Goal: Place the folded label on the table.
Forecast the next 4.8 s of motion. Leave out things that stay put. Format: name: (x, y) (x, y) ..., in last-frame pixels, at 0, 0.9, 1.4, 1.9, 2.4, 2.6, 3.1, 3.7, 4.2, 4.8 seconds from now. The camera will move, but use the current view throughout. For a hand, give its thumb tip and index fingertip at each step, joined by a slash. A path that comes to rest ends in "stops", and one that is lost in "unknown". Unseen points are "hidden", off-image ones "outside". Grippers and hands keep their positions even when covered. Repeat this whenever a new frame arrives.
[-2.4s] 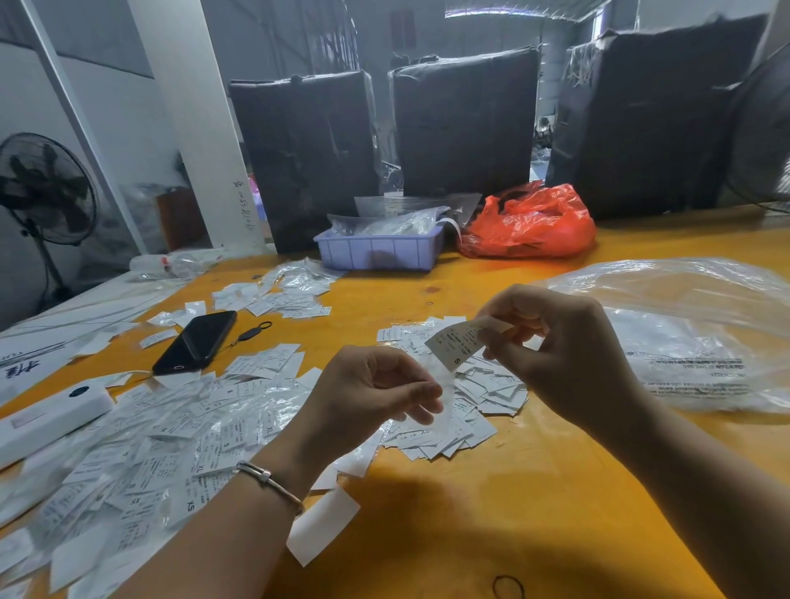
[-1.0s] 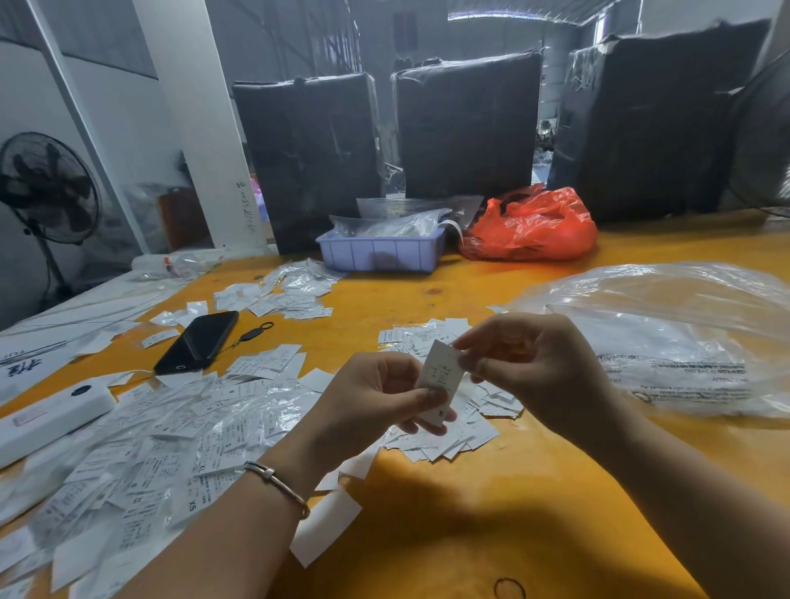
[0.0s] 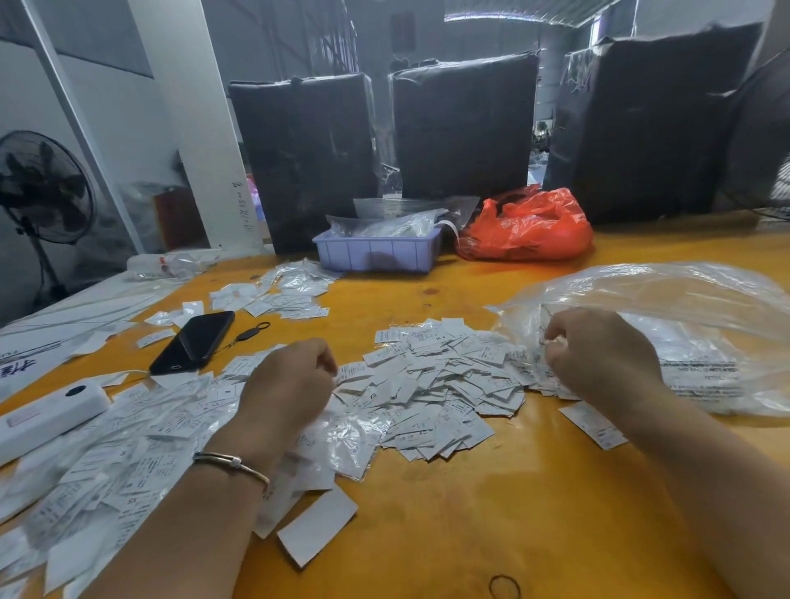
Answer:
white printed label: hidden hidden hidden hidden (460, 421) (460, 421) (460, 421) (429, 418) (470, 385) (478, 347)
small clear plastic pouch: hidden hidden (443, 367) (412, 363) (387, 363) (388, 364) (395, 376) (408, 406) (408, 400) (417, 391)
left hand: (315, 361)/(339, 369) (368, 368)/(372, 364) (447, 381)/(442, 365) (402, 352)/(392, 352) (390, 353)/(380, 337) (392, 348)/(388, 347) (396, 375)/(385, 348) (418, 406)/(414, 386) (411, 401)/(398, 376) (424, 400)/(419, 373)
right hand: (556, 339)/(547, 336) (600, 338)/(587, 344) (451, 376)/(456, 373) (475, 383)/(465, 366) (432, 446)/(433, 403) (433, 445)/(436, 405) (437, 445)/(434, 403) (441, 431)/(437, 396) (479, 377)/(479, 369) (487, 372)/(484, 353)

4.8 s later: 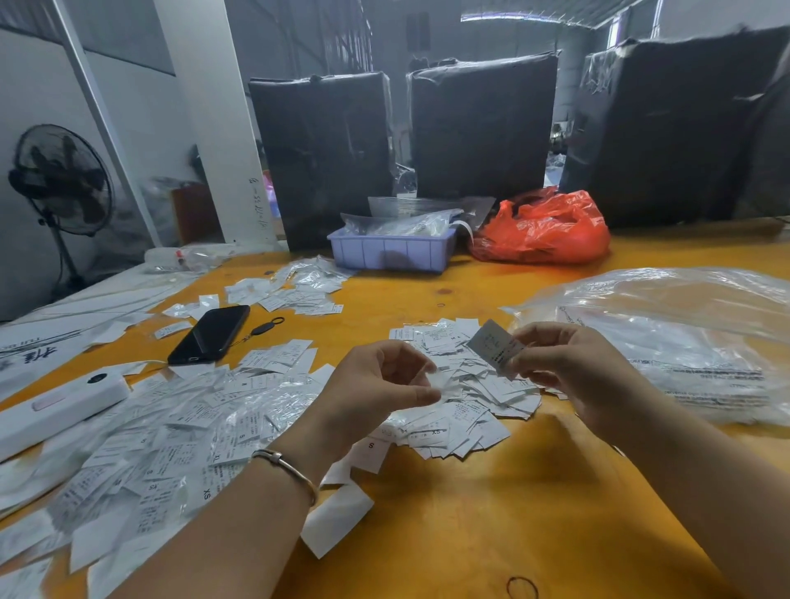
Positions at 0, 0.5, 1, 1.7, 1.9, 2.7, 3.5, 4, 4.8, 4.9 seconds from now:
white printed label: (496, 347) (493, 345) (472, 375) (483, 341) (477, 351) (456, 388) (405, 394) hidden hidden hidden
small clear plastic pouch: (434, 389) (445, 379) (455, 376) (456, 389) (457, 389) (454, 404) (406, 394) hidden hidden hidden
left hand: (441, 398)/(436, 371) (449, 387)/(440, 361) (456, 387)/(447, 366) (456, 392)/(447, 385) (456, 392)/(447, 387) (456, 387)/(456, 393) (412, 364)/(416, 365) (351, 389)/(350, 393) (445, 423)/(427, 375) (448, 417)/(427, 376)
right hand: (505, 373)/(503, 354) (487, 351)/(491, 300) (455, 367)/(453, 374) (479, 342)/(485, 334) (479, 347)/(478, 348) (475, 366)/(465, 361) (585, 341)/(571, 346) (616, 348)/(608, 354) (627, 338)/(619, 332) (619, 347)/(618, 330)

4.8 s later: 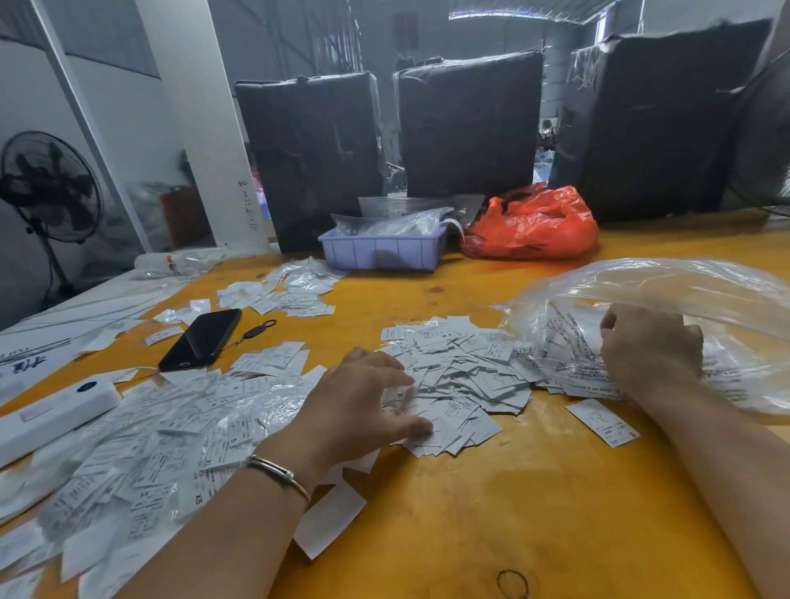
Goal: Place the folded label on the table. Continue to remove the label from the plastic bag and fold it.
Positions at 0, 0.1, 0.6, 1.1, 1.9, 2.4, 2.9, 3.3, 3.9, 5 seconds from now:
white printed label: hidden hidden hidden (441, 357) (466, 379) (486, 355) (459, 368) (486, 344) (473, 324) (464, 336)
small clear plastic pouch: hidden hidden (546, 332) (468, 367) (449, 377) (452, 375) (449, 394) stops
left hand: (436, 420)/(418, 374) (439, 415)/(418, 375) (407, 374)/(403, 384) (406, 348)/(409, 358) (430, 373)/(436, 370) (446, 389)/(439, 343) (458, 411)/(453, 392) (444, 385)/(435, 389) (453, 389)/(437, 384) (454, 389)/(438, 384)
right hand: (614, 331)/(606, 325) (607, 341)/(606, 323) (551, 326)/(550, 335) (478, 369)/(472, 361) (448, 374)/(457, 385) (476, 352)/(461, 365) (452, 396)/(463, 396) (494, 362)/(467, 320) (490, 323)/(483, 319) (480, 337)/(475, 335)

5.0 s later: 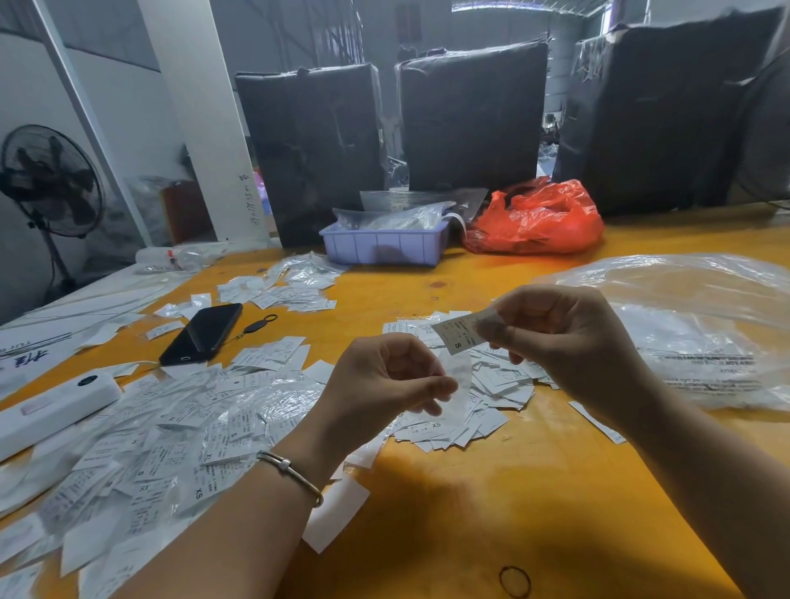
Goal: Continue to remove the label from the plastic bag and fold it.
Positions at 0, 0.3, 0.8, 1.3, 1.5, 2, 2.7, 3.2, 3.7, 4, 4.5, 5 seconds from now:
white printed label: (467, 330) (475, 340) (479, 356) (490, 337) (479, 359) (473, 372) (471, 340) (471, 352) (458, 377) (454, 381) (447, 395) (438, 410)
small clear plastic pouch: (452, 383) (451, 385) (452, 399) (453, 396) (454, 383) (460, 390) (458, 391) (457, 392) (453, 402) (450, 396) (446, 399) (438, 411)
left hand: (457, 384)/(440, 378) (452, 380)/(439, 376) (455, 393)/(448, 389) (451, 390)/(444, 390) (447, 380)/(440, 382) (456, 386)/(458, 389) stops
right hand: (484, 331)/(478, 329) (489, 338)/(489, 337) (491, 350)/(489, 355) (503, 336)/(479, 302) (475, 346)/(463, 349) (468, 367)/(467, 366) (484, 328)/(484, 327) (481, 338)/(480, 338) (465, 368)/(455, 355) (472, 358)/(459, 352) (465, 367)/(455, 354) (467, 380)/(449, 380)

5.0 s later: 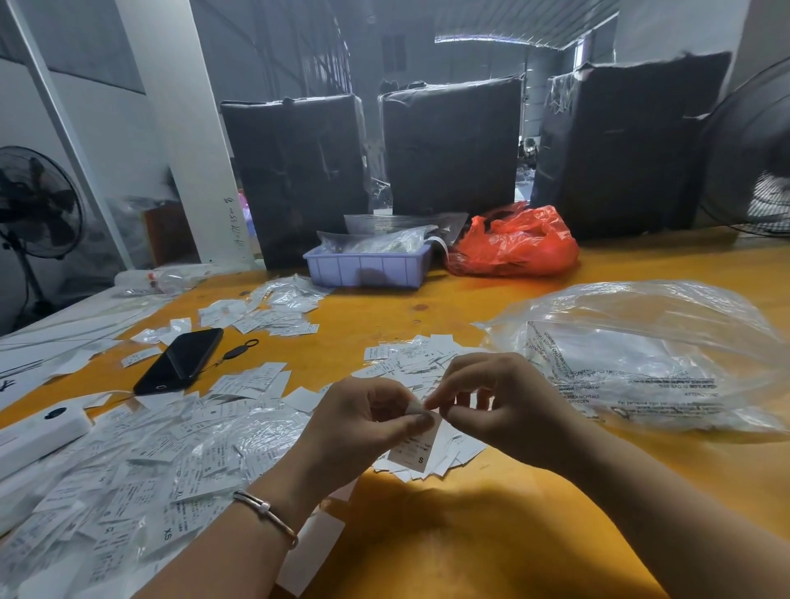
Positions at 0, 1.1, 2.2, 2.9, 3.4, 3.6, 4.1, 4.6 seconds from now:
white printed label: hidden (585, 448) (422, 417) (422, 425) (422, 425) (420, 421) (434, 408) (444, 432)
small clear plastic pouch: hidden hidden hidden hidden hidden (553, 340) (436, 379) (430, 392)
left hand: (433, 418)/(432, 417) (333, 398)/(360, 408) (407, 398)/(416, 404) (404, 410)/(415, 412) (404, 406)/(415, 412) (405, 404)/(416, 408) (423, 399)/(427, 396) (428, 421)/(435, 420)
right hand: (444, 408)/(426, 409) (563, 436)/(592, 433) (594, 357)/(582, 343) (578, 353)/(569, 349) (587, 328)/(586, 338) (552, 331)/(557, 332) (447, 397)/(451, 375) (433, 393)/(434, 402)

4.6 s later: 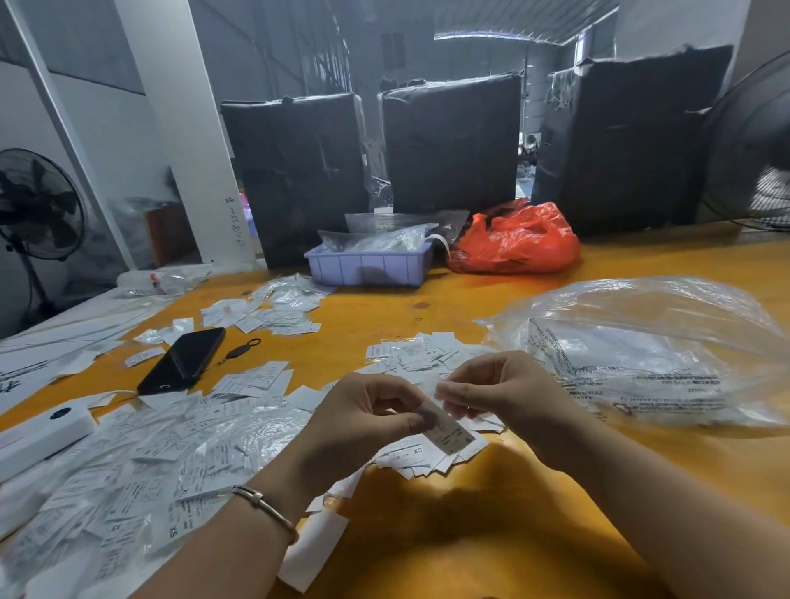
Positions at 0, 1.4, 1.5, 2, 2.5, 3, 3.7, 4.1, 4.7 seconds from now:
white printed label: (446, 429) (441, 392) (446, 396) (468, 325) (475, 336) (455, 382) (433, 371) (453, 388) (438, 397)
small clear plastic pouch: (432, 389) (418, 368) (424, 386) (433, 405) (438, 399) (441, 415) (441, 427) (443, 437) (434, 429)
left hand: (430, 418)/(437, 417) (434, 406)/(419, 346) (437, 409)/(427, 372) (424, 394)/(423, 395) (433, 399)/(434, 401) (435, 406)/(438, 407) (442, 415)/(440, 410) (443, 421)/(448, 422) (441, 418)/(442, 419)
right hand: (435, 390)/(436, 399) (434, 381)/(426, 389) (435, 383)/(432, 388) (478, 337)/(498, 256) (479, 336)/(452, 334) (444, 383)/(447, 391) (447, 363)/(448, 361) (465, 376)/(457, 381) (454, 378)/(440, 365)

